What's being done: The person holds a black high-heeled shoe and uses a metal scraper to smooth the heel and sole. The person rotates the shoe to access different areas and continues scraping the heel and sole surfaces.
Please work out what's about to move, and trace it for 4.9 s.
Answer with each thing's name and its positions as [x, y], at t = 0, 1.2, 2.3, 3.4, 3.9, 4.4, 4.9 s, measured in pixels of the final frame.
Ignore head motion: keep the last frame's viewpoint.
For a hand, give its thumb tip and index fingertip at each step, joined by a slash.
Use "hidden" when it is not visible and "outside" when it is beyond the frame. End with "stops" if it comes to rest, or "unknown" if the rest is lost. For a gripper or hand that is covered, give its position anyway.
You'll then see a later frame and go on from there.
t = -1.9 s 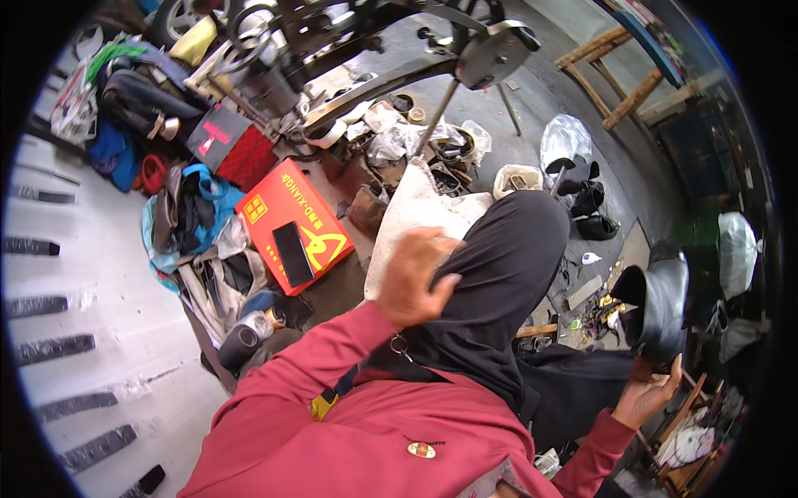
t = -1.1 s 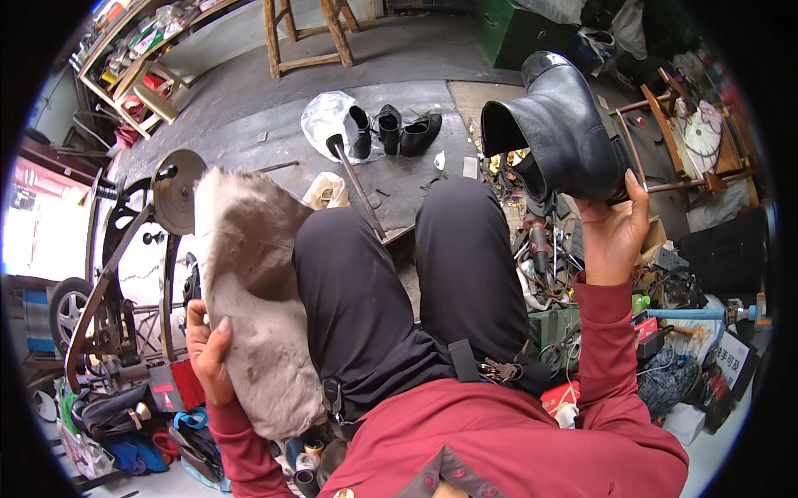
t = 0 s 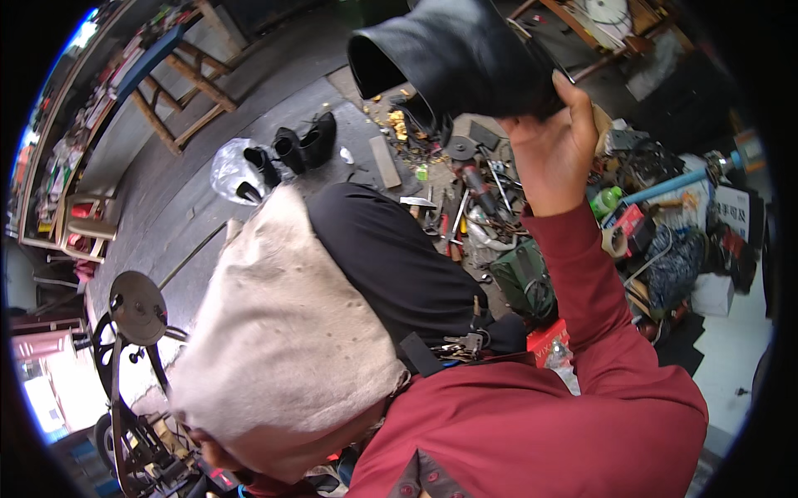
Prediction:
black high-heeled ankle boot: [464, 56] [334, 236] [314, 260] [301, 248] [299, 242] [297, 240] [296, 236]
stained beige cloth: [284, 342] [368, 306] stops
left hand: [198, 418]/[212, 383] [387, 345]/[405, 343] [361, 293]/[356, 277] [310, 294]/[288, 255] [319, 287]/[295, 249] [332, 278]/[303, 237] [336, 274]/[309, 236]
right hand: [568, 82]/[544, 62] [422, 221]/[405, 196] [380, 282]/[377, 242] [527, 276]/[535, 267] [526, 279]/[532, 275] [532, 277]/[537, 272] [539, 271]/[544, 267]

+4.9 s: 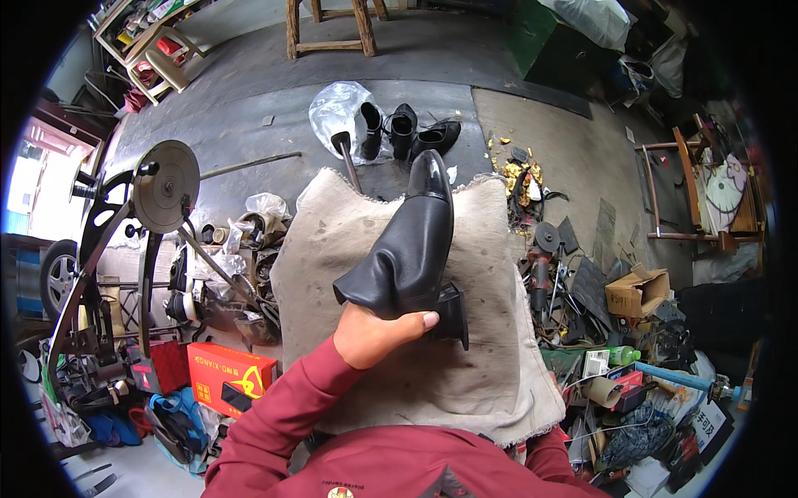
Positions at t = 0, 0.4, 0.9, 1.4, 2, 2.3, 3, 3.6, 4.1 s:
black high-heeled ankle boot: [411, 249] [411, 248] [414, 239] [404, 212] [401, 211] [402, 210] [405, 210] [403, 190] [399, 190]
flat metal scraper blade: hidden hidden [629, 296] [529, 204] [504, 198] [493, 200] [487, 201] [488, 189] [483, 187]
left hand: [433, 317]/[419, 255] [435, 308]/[420, 247] [435, 291]/[425, 232] [426, 243]/[420, 207] [414, 242]/[415, 203] [413, 245]/[415, 207] [415, 244]/[418, 208] [413, 221]/[413, 191] [422, 209]/[417, 189]
right hand: [538, 377]/[544, 376] [550, 371]/[554, 371] [636, 294]/[634, 288] [536, 178]/[525, 158] [515, 174]/[498, 159] [511, 164]/[489, 153] [510, 162]/[490, 169] [518, 148]/[493, 159] [513, 143]/[486, 155]

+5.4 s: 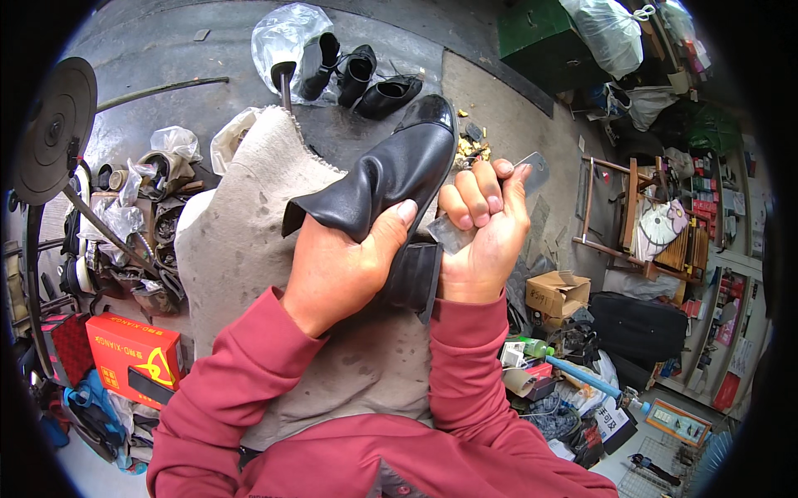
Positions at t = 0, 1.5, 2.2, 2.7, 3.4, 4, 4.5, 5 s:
flat metal scraper blade: [489, 203] [490, 210] [493, 215] [492, 223] [488, 231] [490, 219] [487, 228] [486, 232]
right hand: [540, 168]/[510, 168] [536, 173]/[508, 177] [537, 180]/[506, 184] [535, 187]/[504, 194] [532, 195]/[500, 203] [547, 171]/[511, 145] [523, 174]/[502, 158] [520, 179]/[506, 162]

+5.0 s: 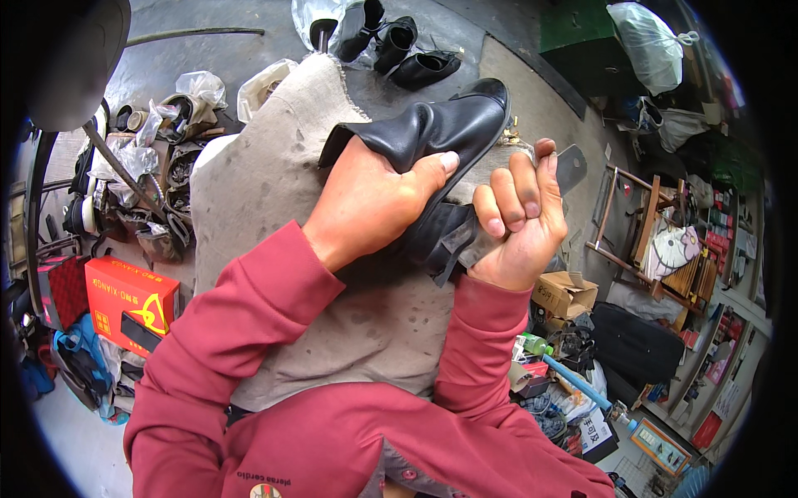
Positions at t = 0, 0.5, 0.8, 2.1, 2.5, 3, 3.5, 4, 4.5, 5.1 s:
black high-heeled ankle boot: [424, 139] [424, 139] [425, 137] [429, 129] [421, 130] [432, 144] [428, 228] [437, 388] [378, 277] [374, 258]
flat metal scraper blade: [520, 205] [522, 208] [523, 209] [530, 216] [505, 285] [538, 292] [527, 307] [493, 393] [503, 323] [472, 254]
left hand: [453, 161]/[455, 138] [453, 164]/[461, 136] [453, 161]/[458, 135] [450, 148]/[445, 133] [441, 139]/[440, 137] [452, 149]/[448, 141] [504, 217]/[477, 196] [395, 469]/[454, 458] [378, 348]/[384, 282] [351, 328]/[369, 274]
right hand: [560, 158]/[549, 138] [566, 166]/[552, 145] [567, 170]/[552, 149] [567, 184]/[540, 170] [543, 256]/[515, 254] [495, 283]/[509, 237] [453, 341]/[502, 225] [453, 430]/[447, 342] [517, 315]/[457, 284] [527, 201]/[502, 169]

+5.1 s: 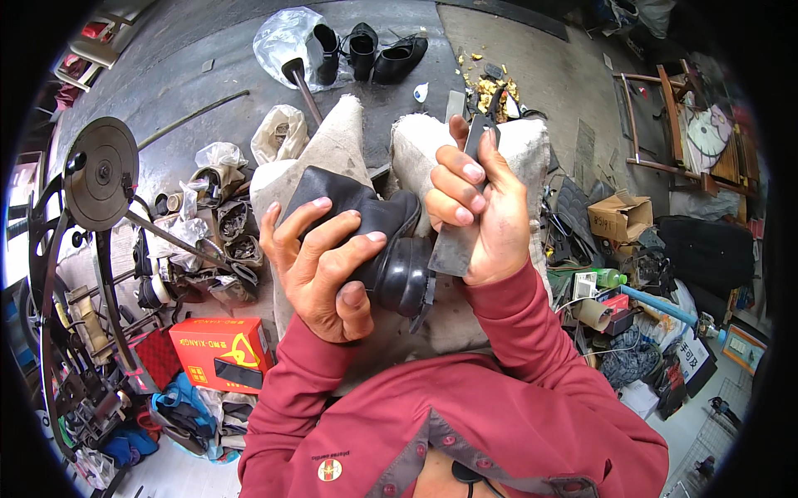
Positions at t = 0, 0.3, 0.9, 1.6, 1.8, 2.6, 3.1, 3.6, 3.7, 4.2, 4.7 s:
black high-heeled ankle boot: [368, 224] [369, 223] [365, 222] [366, 223] [364, 223] [385, 247] [389, 249] [390, 252] [391, 254] [390, 257] [391, 260]
flat metal scraper blade: [465, 197] [459, 198] [456, 201] [453, 205] [456, 207] [457, 209] [460, 211] [463, 212] [464, 212] [473, 213] [477, 213]
left hand: [361, 279]/[376, 240] [356, 277]/[372, 237] [355, 272]/[371, 235] [352, 261]/[371, 232] [353, 258]/[372, 230] [374, 261]/[387, 230] [374, 256]/[387, 228] [377, 252]/[388, 228] [375, 253]/[389, 225] [377, 246]/[388, 227] [385, 240]/[389, 228]

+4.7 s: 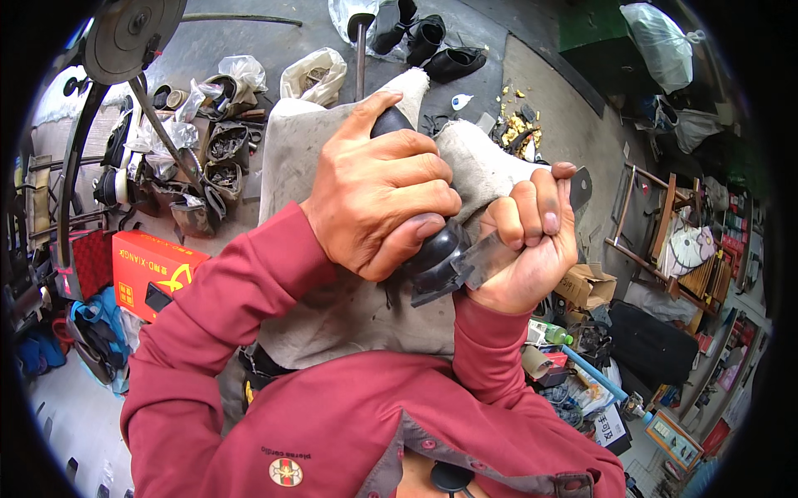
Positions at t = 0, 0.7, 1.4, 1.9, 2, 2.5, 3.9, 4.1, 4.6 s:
black high-heeled ankle boot: [434, 239] [436, 243] [440, 242] [448, 239] [448, 238] [436, 200] [500, 244] [464, 228] [457, 214]
flat metal scraper blade: [524, 228] [533, 240] [527, 255] [539, 279] [536, 286] [565, 299] [558, 282] [534, 276] [537, 273]
left hand: [438, 217]/[444, 207] [447, 216]/[448, 204] [452, 211]/[452, 199] [444, 202]/[455, 193] [446, 201]/[456, 192] [438, 142]/[437, 151] [509, 235]/[484, 164] [459, 274]/[451, 203] [480, 248]/[481, 218]
right hand: [576, 185]/[574, 167] [590, 203]/[588, 179] [595, 238]/[586, 210] [571, 272]/[554, 251] [561, 276]/[540, 255] [602, 297]/[558, 270] [546, 269]/[548, 225] [510, 262]/[516, 222] [520, 260]/[524, 224]

